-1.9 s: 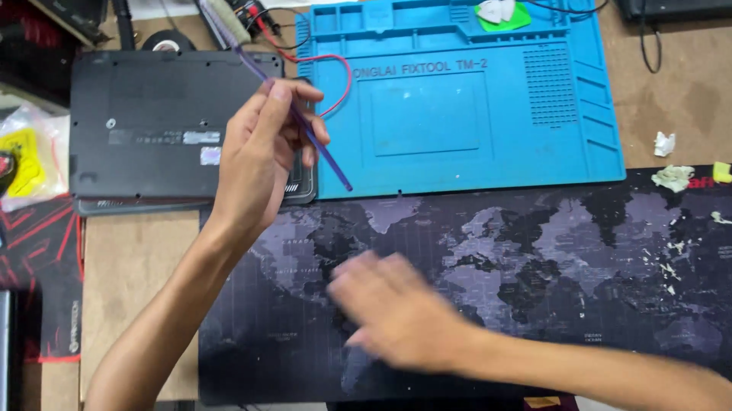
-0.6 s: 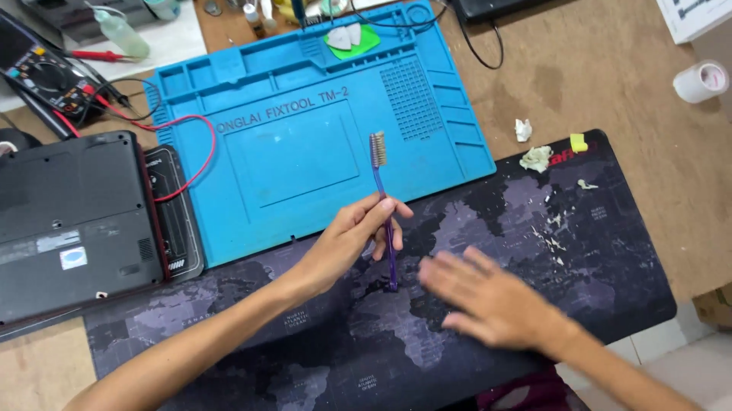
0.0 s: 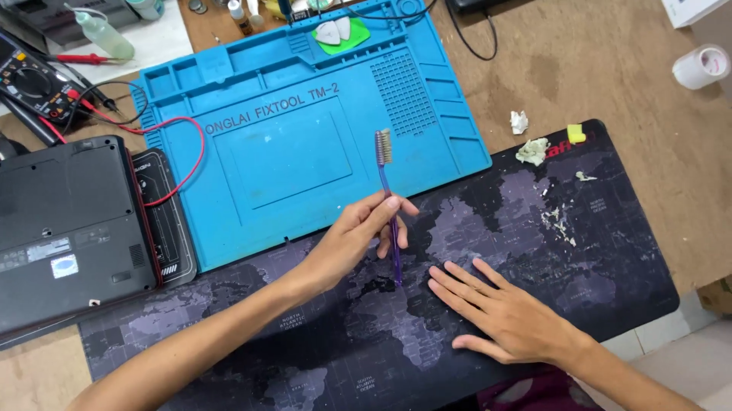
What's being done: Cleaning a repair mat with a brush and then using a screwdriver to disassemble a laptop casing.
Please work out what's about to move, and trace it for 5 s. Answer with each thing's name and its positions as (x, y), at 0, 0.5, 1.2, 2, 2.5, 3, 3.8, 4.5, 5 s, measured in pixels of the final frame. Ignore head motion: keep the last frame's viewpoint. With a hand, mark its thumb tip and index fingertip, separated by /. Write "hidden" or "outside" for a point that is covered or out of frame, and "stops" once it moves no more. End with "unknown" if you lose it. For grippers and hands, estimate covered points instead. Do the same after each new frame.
purple toothbrush: (390, 205) (413, 213) (451, 200) (466, 201) (483, 186) (460, 145) (451, 188) (510, 173) (545, 179)
pile of small pale scraps: (559, 223) (559, 223) (559, 223) (559, 223) (573, 204) (589, 182) stops
left hand: (396, 201)/(419, 216) (416, 205)/(439, 221) (457, 191)/(477, 210) (476, 194)/(492, 205) (492, 181)/(506, 191) (461, 145)/(474, 153) (457, 189)/(458, 185) (266, 334)/(204, 314) (532, 243)/(520, 190)
right hand: (450, 345)/(430, 286) (492, 261)/(478, 209) (478, 302)/(461, 254) (492, 320)/(461, 288) (519, 275)/(513, 220) (531, 247)/(514, 200) (466, 263)/(472, 201) (517, 201)/(506, 205) (548, 209)/(532, 208)

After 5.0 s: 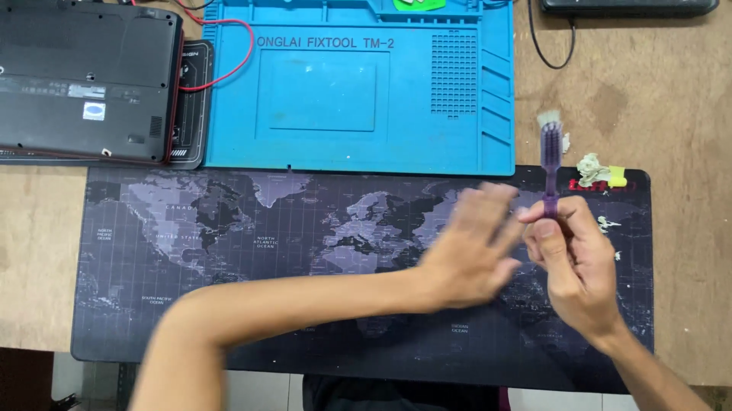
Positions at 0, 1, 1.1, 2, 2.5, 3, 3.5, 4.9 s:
purple toothbrush: (550, 194) (551, 159) (550, 151) (432, 145) (456, 108) (450, 105) stops
pile of small pale scraps: (606, 225) (606, 225) (606, 225) (606, 225) (606, 225) (606, 225) (606, 225) (646, 222)
left hand: (519, 266)/(528, 209) (482, 288)/(495, 238) (547, 319)/(563, 271) (334, 290)/(327, 236) (560, 334)/(602, 323) (393, 258)/(400, 244) (391, 247)/(423, 215) (455, 256)/(491, 222)
right hand: (541, 225)/(526, 220) (538, 192)/(522, 194) (538, 187)/(523, 186) (439, 174)/(422, 177) (473, 125)/(465, 105) (388, 245)/(377, 209) (506, 240)/(527, 194) (550, 241)/(579, 191)

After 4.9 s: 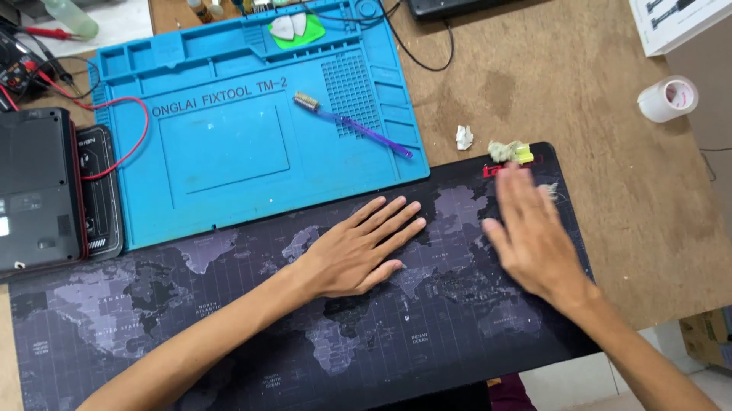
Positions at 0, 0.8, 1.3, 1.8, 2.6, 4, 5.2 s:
purple toothbrush: (353, 126) (353, 126) (353, 126) (353, 126) (353, 126) (353, 126) (357, 197)
pile of small pale scraps: (549, 192) (575, 184) stops
left hand: (399, 264)/(425, 223) (419, 245)/(439, 205) (388, 254)/(413, 222) (517, 256)/(549, 230) (379, 201)/(418, 179) (249, 255)/(259, 216) (233, 276)/(243, 247)
right hand: (484, 225)/(495, 173) (446, 293)/(443, 238) (457, 278)/(452, 226) (559, 275)/(546, 240) (422, 243)/(429, 188) outside (388, 208)/(397, 205)

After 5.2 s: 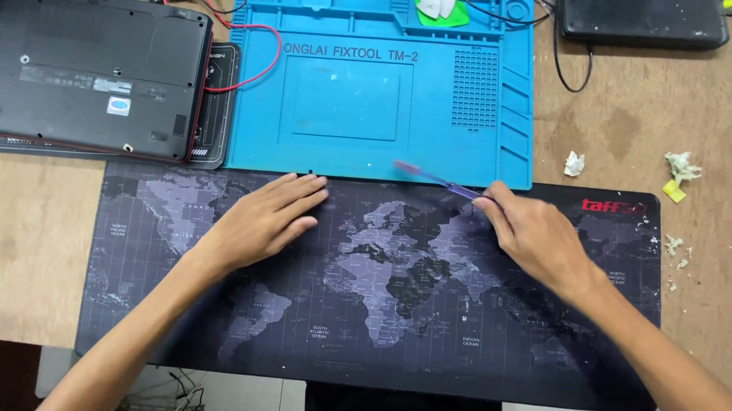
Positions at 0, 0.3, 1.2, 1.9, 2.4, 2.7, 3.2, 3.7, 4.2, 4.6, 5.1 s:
purple toothbrush: (455, 188) (447, 201) (377, 252) (335, 267) (265, 329) (258, 241) (274, 237) (248, 296) (187, 328) (194, 195) (168, 248)
left hand: (315, 224)/(329, 201) (267, 154)/(299, 158) (241, 165)/(273, 160) (225, 111)/(274, 129) (121, 119)/(202, 136) (76, 122)/(156, 135) (119, 140)/(134, 141) (46, 135)/(83, 192) outside/(67, 191) outside/(53, 179) outside/(50, 172)
right hand: (480, 209)/(487, 209) (457, 228)/(479, 242) (400, 270)/(397, 251) (348, 287)/(348, 274) (286, 334)/(303, 326) (273, 255)/(289, 246) (288, 251)/(301, 253) (275, 298)/(293, 298) (208, 331)/(226, 318) (204, 202)/(211, 184) (164, 257)/(207, 256)

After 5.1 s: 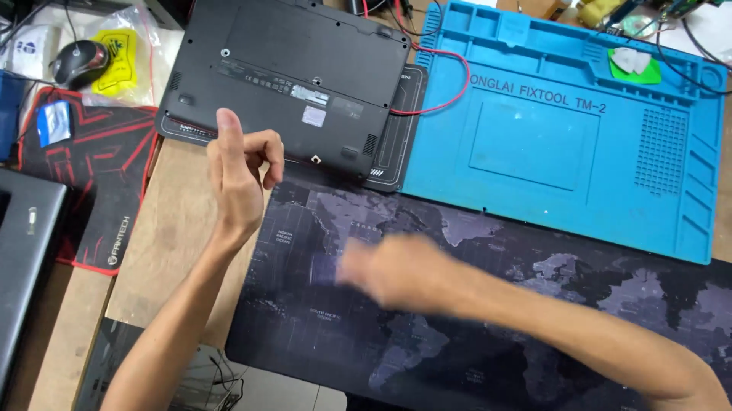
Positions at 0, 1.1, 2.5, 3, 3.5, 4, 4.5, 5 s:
purple toothbrush: (337, 268) (496, 307) (699, 313) (714, 330) (614, 320) (697, 300) outside outside
left hand: (219, 116)/(273, 186) (402, 177)/(390, 221) outside/(588, 407) (572, 239)/(593, 217) (598, 206)/(584, 206) (600, 201)/(587, 201) (575, 235)/(584, 231) (555, 365)/(610, 333)
right hand: (343, 280)/(367, 281) (521, 314)/(529, 332) outside/(705, 336) outside/(727, 370) (639, 358)/(640, 364) (701, 329)/(689, 338) outside outside

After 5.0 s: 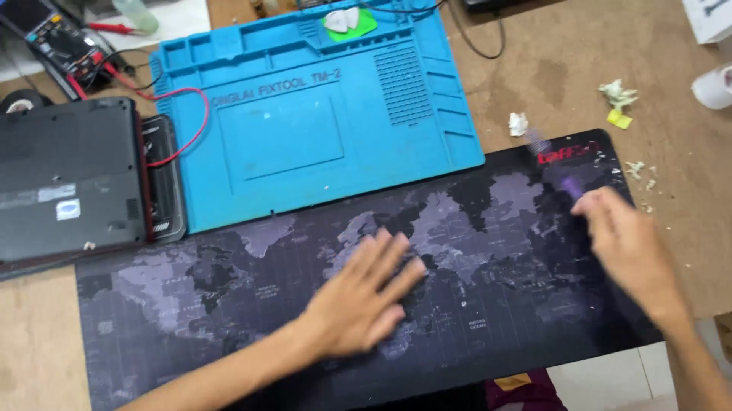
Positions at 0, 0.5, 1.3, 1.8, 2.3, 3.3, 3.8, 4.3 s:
purple toothbrush: (571, 185) (454, 249) (368, 287) (353, 311) (355, 291) (352, 84) (315, 175) (292, 112)
left hand: (405, 314)/(423, 264) outside outside (263, 235)/(258, 196) (274, 241)/(273, 199) (395, 373)/(429, 338) (298, 336)/(320, 295) (224, 331)/(227, 286)
right hand: (589, 203)/(577, 216) (478, 263)/(479, 267) (414, 298)/(394, 293) (373, 317)/(393, 326) (396, 298)/(385, 303) (368, 85)/(373, 108) (329, 170)/(340, 188) (308, 114)/(318, 134)

